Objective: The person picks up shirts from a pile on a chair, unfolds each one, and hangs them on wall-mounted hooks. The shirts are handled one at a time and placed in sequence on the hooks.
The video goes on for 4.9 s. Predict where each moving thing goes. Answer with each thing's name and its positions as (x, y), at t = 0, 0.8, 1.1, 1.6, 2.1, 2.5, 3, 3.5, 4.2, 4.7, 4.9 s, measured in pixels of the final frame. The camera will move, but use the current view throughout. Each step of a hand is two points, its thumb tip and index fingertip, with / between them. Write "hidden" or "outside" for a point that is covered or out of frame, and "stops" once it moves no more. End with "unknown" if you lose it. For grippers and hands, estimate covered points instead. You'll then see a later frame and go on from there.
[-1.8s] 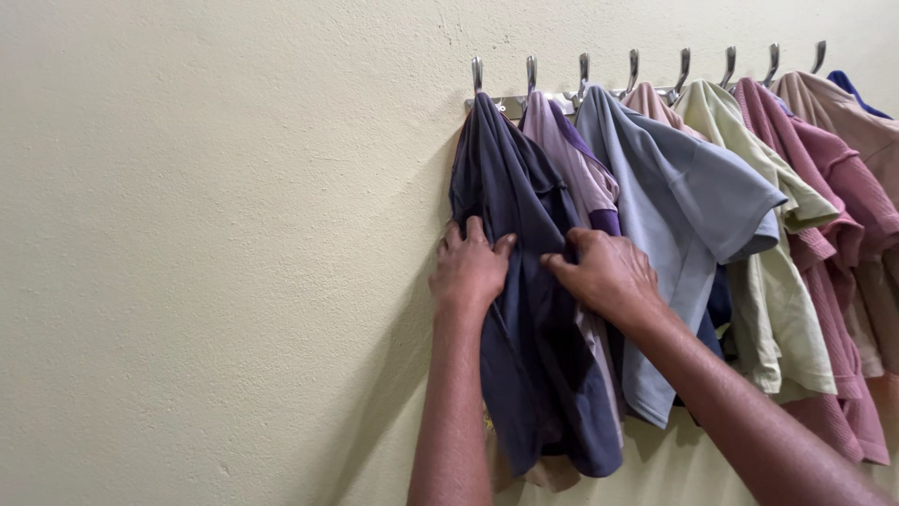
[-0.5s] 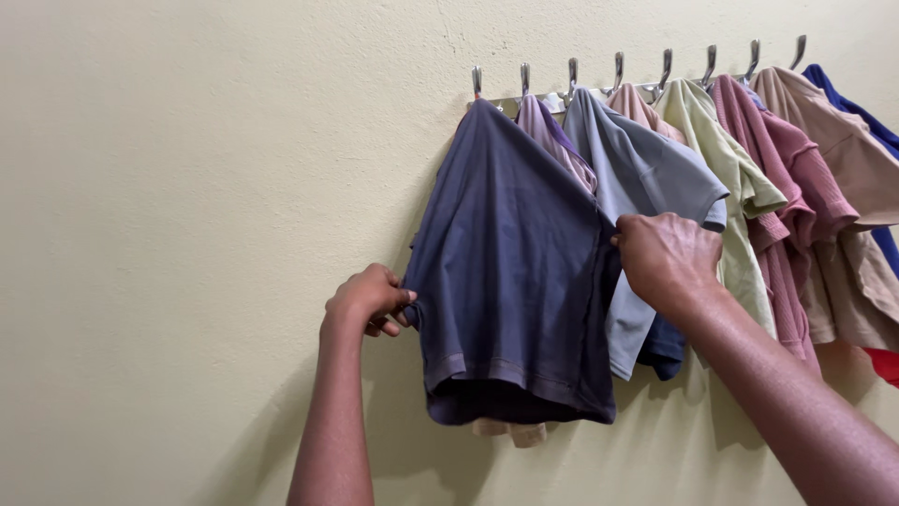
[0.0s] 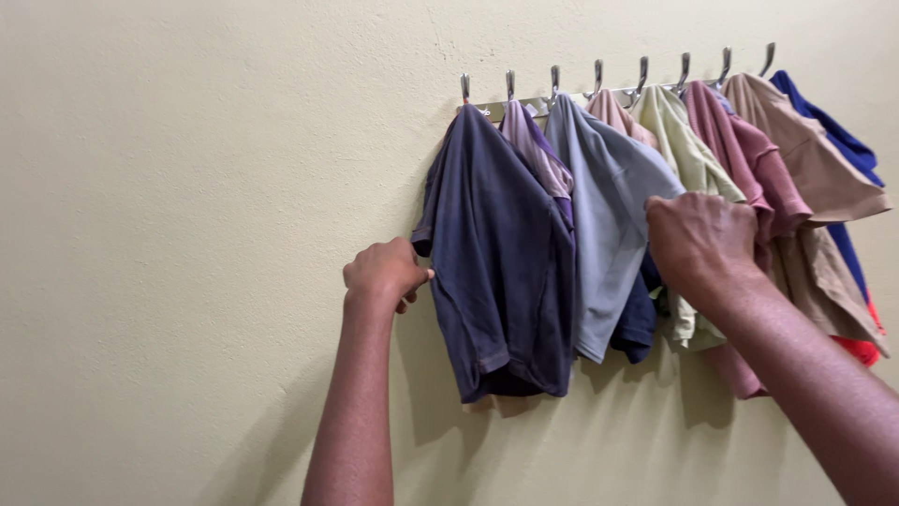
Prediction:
left hand: (430, 276)/(409, 285) (608, 276)/(573, 258) (628, 275)/(592, 261) (608, 267)/(555, 196) (629, 402)/(564, 273) unknown
right hand: (671, 225)/(667, 231) (888, 211)/(893, 218) outside/(898, 226) outside outside unknown

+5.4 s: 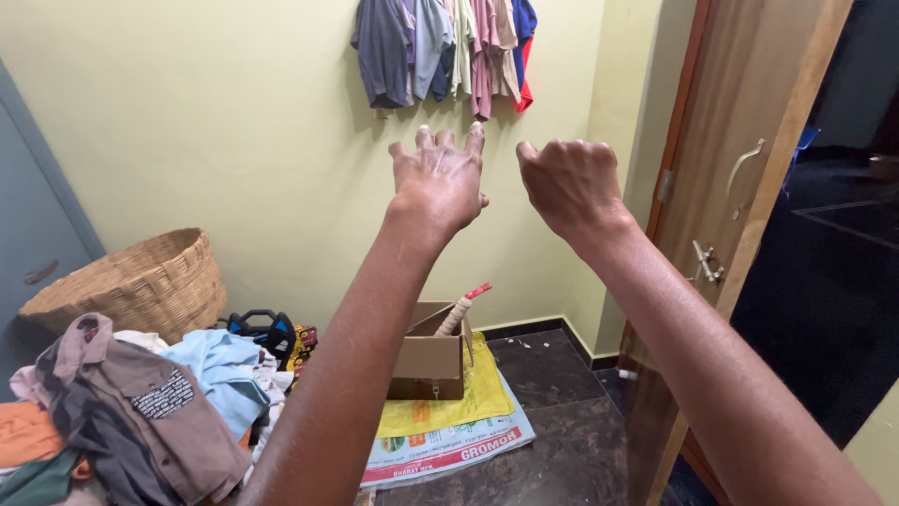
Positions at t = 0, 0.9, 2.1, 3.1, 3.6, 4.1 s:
left hand: (485, 205)/(474, 124) (387, 201)/(371, 128) (135, 298)/(106, 261) (80, 402)/(51, 391) (104, 356)/(39, 363) (108, 339)/(58, 349)
right hand: (546, 161)/(550, 177) (450, 159)/(454, 171) (253, 225)/(259, 231) (123, 325)/(127, 328) (104, 351)/(105, 319) (104, 326)/(118, 327)

